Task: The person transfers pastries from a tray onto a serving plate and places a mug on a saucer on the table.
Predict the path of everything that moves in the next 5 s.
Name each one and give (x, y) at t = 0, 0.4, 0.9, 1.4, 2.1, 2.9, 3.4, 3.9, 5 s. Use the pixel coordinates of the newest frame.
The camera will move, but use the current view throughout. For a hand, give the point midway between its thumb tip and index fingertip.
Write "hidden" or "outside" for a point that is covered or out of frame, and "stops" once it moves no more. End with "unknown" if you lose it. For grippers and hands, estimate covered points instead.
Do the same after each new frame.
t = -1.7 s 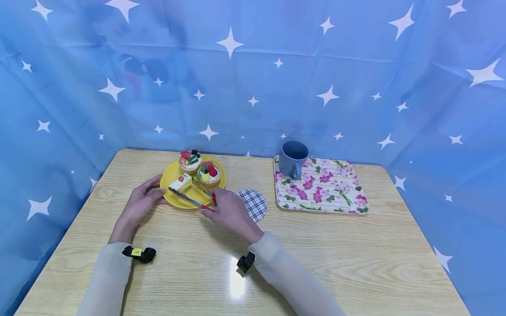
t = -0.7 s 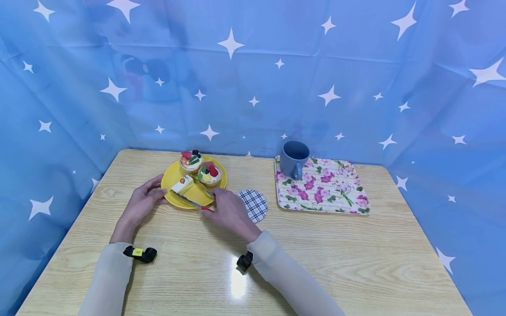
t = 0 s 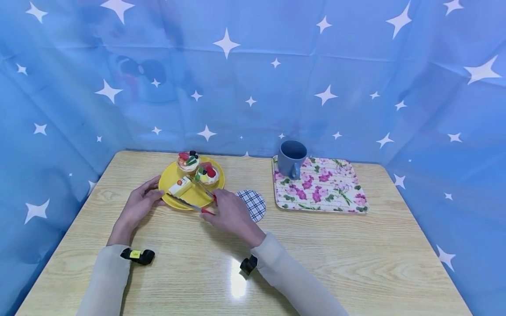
metal tongs with red handles: (207, 205) (209, 205) (215, 206) (225, 202) (242, 199) (263, 197) (276, 194) (292, 190) (323, 190)
right hand: (212, 209) (213, 209) (218, 208) (230, 204) (247, 200) (265, 199) (279, 194) (294, 190) (327, 186)

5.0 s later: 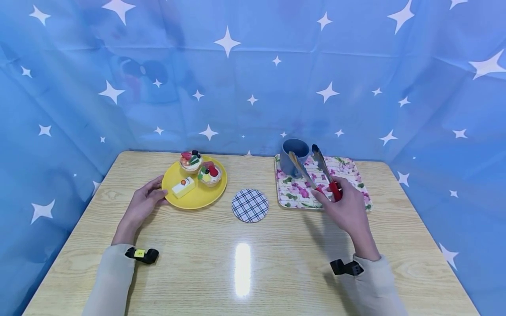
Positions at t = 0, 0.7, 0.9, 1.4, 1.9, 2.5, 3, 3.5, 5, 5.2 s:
metal tongs with red handles: (326, 188) (344, 192) (348, 194) (355, 204) (361, 212) (365, 219) (364, 222) stops
left hand: (170, 182) (170, 182) (170, 182) (170, 182) (170, 182) (170, 182) (170, 182) (170, 182) (176, 173) (184, 174)
right hand: (329, 185) (346, 190) (352, 192) (359, 202) (367, 211) (371, 219) (371, 221) (372, 222) (364, 198) (359, 194)

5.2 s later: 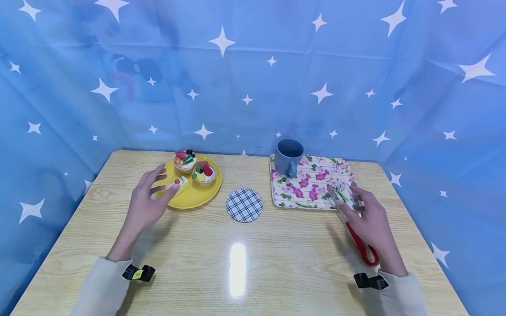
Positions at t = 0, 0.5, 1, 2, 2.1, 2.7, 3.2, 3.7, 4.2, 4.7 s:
left hand: (178, 174) (199, 182) (220, 191) (242, 205) stops
right hand: (352, 194) (343, 187) (331, 180) (310, 169) (309, 168) (300, 166) (294, 168) (296, 169) (298, 170) (300, 170)

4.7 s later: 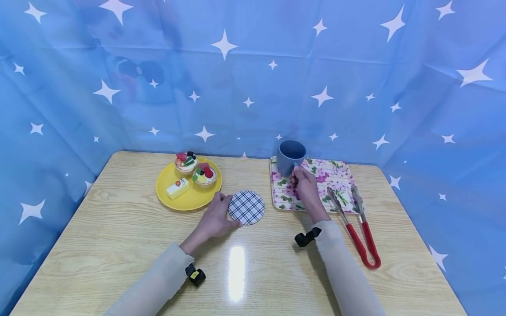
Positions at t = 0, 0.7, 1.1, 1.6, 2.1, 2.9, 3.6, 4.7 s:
blue mug: (291, 158) (292, 157) (292, 157) (288, 160) (282, 163) (272, 172) (260, 181) (249, 192)
right hand: (301, 172) (304, 173) (305, 174) (302, 178) (298, 181) (289, 192) (278, 201) (271, 213)

